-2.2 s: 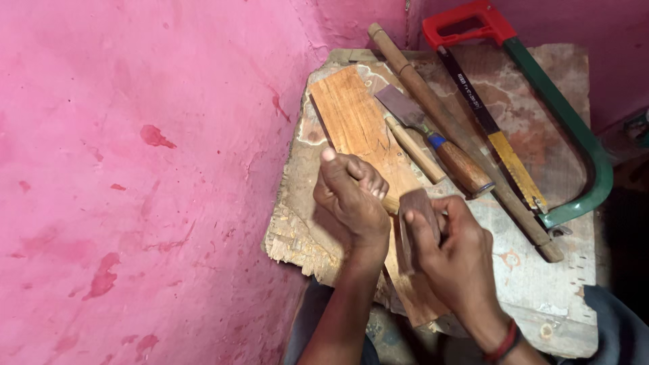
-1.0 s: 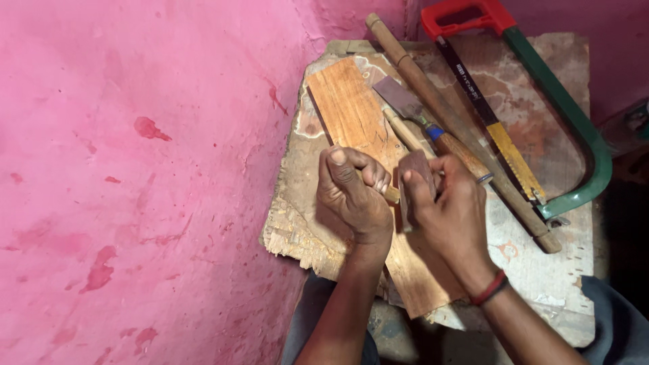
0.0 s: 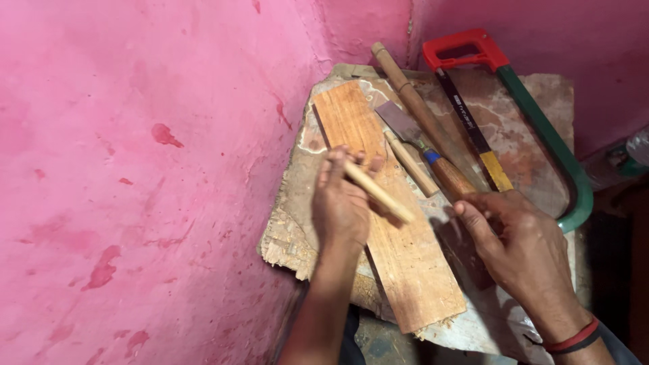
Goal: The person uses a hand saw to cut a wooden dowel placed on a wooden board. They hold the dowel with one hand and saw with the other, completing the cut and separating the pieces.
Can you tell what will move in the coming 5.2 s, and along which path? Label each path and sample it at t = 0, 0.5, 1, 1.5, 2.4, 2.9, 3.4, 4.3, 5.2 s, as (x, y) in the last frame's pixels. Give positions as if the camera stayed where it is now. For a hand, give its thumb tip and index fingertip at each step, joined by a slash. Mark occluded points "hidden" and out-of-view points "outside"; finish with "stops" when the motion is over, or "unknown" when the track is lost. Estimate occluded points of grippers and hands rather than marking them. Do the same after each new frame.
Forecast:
long wooden dowel: (441, 137) (441, 137) (440, 137) (454, 142) (410, 181) (411, 189) (384, 194) (359, 197) (354, 203)
short pale wooden peg: (378, 193) (430, 185) (421, 196) (425, 192) (431, 217) (429, 211) (489, 198) (434, 220) (434, 220)
short darker wooden peg: (411, 164) (411, 164) (411, 164) (411, 164) (411, 164) (411, 164) (411, 164) (404, 168) (541, 202)
brown sandpaper block: (469, 248) (467, 258) (489, 270) stops
left hand: (337, 156)/(346, 149) (431, 181)/(432, 187) (429, 180)/(387, 147) (435, 186)/(392, 152) (431, 201)/(444, 164) (410, 198)/(396, 179) (403, 201)/(383, 187) (392, 190)/(385, 172) (397, 190)/(396, 172)
right hand: (453, 217)/(465, 209) (458, 196)/(454, 215) (487, 226)/(501, 215) (501, 202)/(505, 215) (526, 206)/(548, 188) (440, 237)/(453, 231) (520, 215)/(515, 225) (428, 191)/(437, 184) (532, 203)/(524, 215)

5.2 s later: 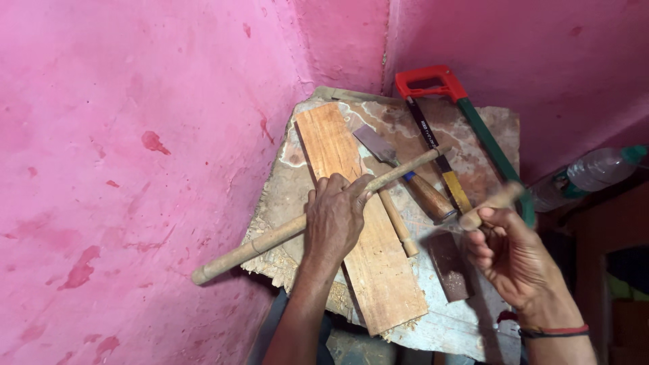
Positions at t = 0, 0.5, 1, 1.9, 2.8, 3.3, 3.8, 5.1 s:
long wooden dowel: (330, 208) (330, 203) (330, 202) (336, 201) (341, 197) (337, 200) (337, 203) (331, 234)
green hacksaw with red handle: (469, 152) (469, 152) (469, 152) (469, 152) (469, 152) (469, 152) (469, 152) (511, 129)
short darker wooden peg: (492, 206) (429, 174) (418, 170) (421, 171) (421, 170) (425, 168) (422, 154) (417, 166)
left hand: (370, 196)/(369, 180) (374, 189)/(373, 170) (373, 187)/(372, 171) (373, 189)/(372, 173) (372, 189)/(372, 172) (372, 188)/(370, 172) (372, 193)/(370, 175) (381, 227)/(380, 211)
right hand: (487, 209)/(481, 221) (402, 188)/(400, 190) (394, 185)/(391, 189) (392, 184)/(388, 188) (390, 183)/(386, 187) (400, 180)/(396, 187) (423, 166)/(438, 172) (582, 190)/(578, 163)

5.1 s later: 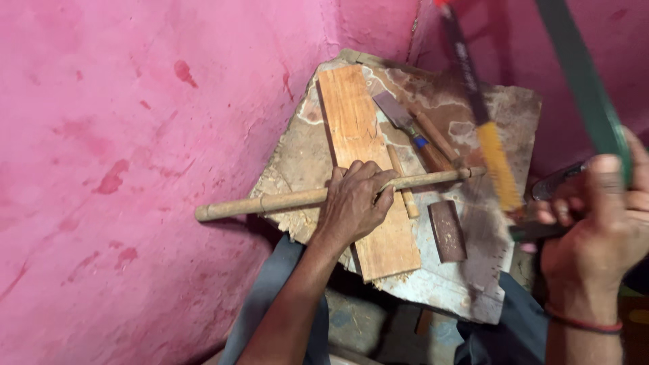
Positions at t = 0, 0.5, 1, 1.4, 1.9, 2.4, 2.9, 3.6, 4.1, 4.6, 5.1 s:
long wooden dowel: (343, 192) (332, 195) (332, 195) (331, 195) (328, 197) (366, 150) (459, 155) (413, 59) (333, 138) (329, 170) (353, 180)
green hacksaw with red handle: (537, 101) (436, 188) (408, 208) (384, 172) (488, 138) (560, 110) (519, 125) (590, 38) (447, 81) (543, 111) (629, 152)
left hand: (391, 191)/(393, 176) (390, 191)/(384, 187) (383, 187)/(380, 187) (379, 187)/(381, 186) (382, 193)/(379, 179) (397, 137)/(382, 129) (474, 161)/(486, 142) (471, 51)/(462, 54) (382, 18)/(366, 35) (356, 75)/(360, 86) (419, 162)/(417, 157)
right hand: (596, 165)/(598, 141) (473, 270)/(497, 239) (450, 288)/(470, 255) (431, 243)/(448, 215) (538, 218)/(534, 202) (597, 220)/(567, 200) (574, 204)/(530, 181) (553, 189)/(594, 154) (548, 181)/(534, 181) (644, 223)/(625, 222) outside

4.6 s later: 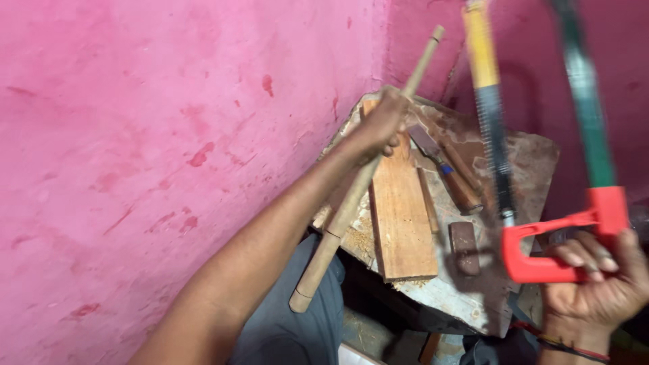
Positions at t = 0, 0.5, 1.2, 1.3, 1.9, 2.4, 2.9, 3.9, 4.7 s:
long wooden dowel: (369, 167) (385, 181) (369, 214) (367, 214) (371, 210) (381, 186) (380, 180) (374, 183) (380, 171)
green hacksaw with red handle: (548, 142) (605, 169) (473, 222) (470, 227) (488, 236) (567, 174) (536, 191) (513, 174) (513, 174)
short pale wooden peg: (428, 200) (428, 200) (428, 200) (428, 200) (428, 200) (428, 200) (428, 200) (428, 200) (459, 188)
left hand: (404, 96)/(405, 106) (444, 172)/(442, 171) (409, 224)/(406, 206) (408, 223)/(408, 202) (396, 222)/(383, 203) (403, 191)/(392, 178) (402, 184)/(392, 173) (394, 188)/(395, 173) (388, 176)/(394, 162)
right hand: (625, 241)/(609, 239) outside/(635, 281) (518, 304)/(524, 266) (513, 316)/(521, 279) (525, 316)/(531, 283) outside/(609, 235) (598, 258)/(575, 253) (443, 210)/(451, 205) (465, 208)/(463, 212)

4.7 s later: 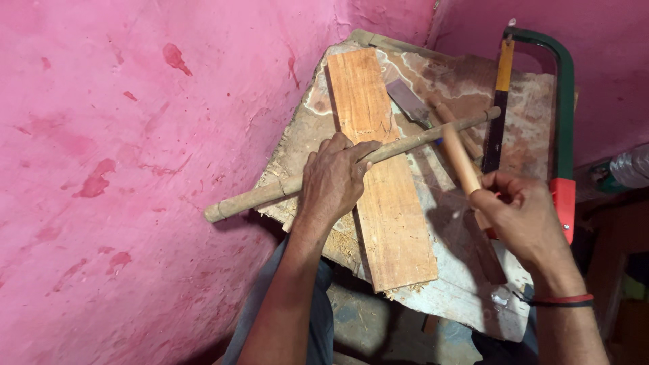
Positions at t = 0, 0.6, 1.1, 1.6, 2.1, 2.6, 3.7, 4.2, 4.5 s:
long wooden dowel: (359, 160) (349, 163) (366, 157) (358, 164) (383, 165) (403, 166) (400, 166) (380, 170) (374, 170)
short pale wooden peg: (463, 167) (432, 159) (427, 167) (460, 153) (383, 143) (402, 149) (403, 153) (392, 157) (390, 158)
left hand: (369, 166)/(375, 145) (368, 162)/(370, 137) (363, 170)/(364, 151) (365, 171)/(368, 154) (375, 173)/(359, 129) (381, 155)/(371, 147) (385, 157)/(379, 147) (337, 162)/(334, 163) (338, 163)/(332, 166)
right hand: (474, 195)/(471, 198) (440, 187)/(452, 175) (433, 190)/(448, 179) (487, 176)/(485, 165) (399, 159)/(398, 136) (459, 161)/(449, 142) (444, 167)/(441, 147) (440, 170)/(436, 152) (440, 170)/(436, 153)

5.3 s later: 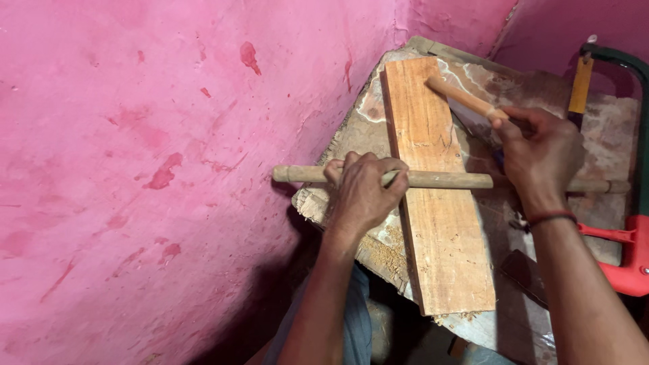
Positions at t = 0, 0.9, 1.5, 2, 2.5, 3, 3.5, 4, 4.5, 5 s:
long wooden dowel: (449, 180) (455, 178) (443, 181) (453, 177) (477, 177) (475, 175) (468, 175) (470, 173) (462, 172) (462, 170)
green hacksaw with red handle: (608, 167) (608, 167) (608, 167) (644, 179) (626, 188) (599, 201) (553, 223) (509, 244) (467, 250) (462, 245)
left hand: (403, 180)/(402, 182) (417, 178)/(416, 173) (415, 182)/(414, 172) (415, 181)/(417, 167) (412, 181)/(417, 169) (408, 179)/(414, 168) (423, 175)/(427, 164) (429, 172)/(423, 165) (427, 171)/(422, 163) (423, 178)/(425, 163)
right hand: (493, 120)/(508, 111) (577, 307)/(597, 316) (609, 300)/(637, 315) outside unknown

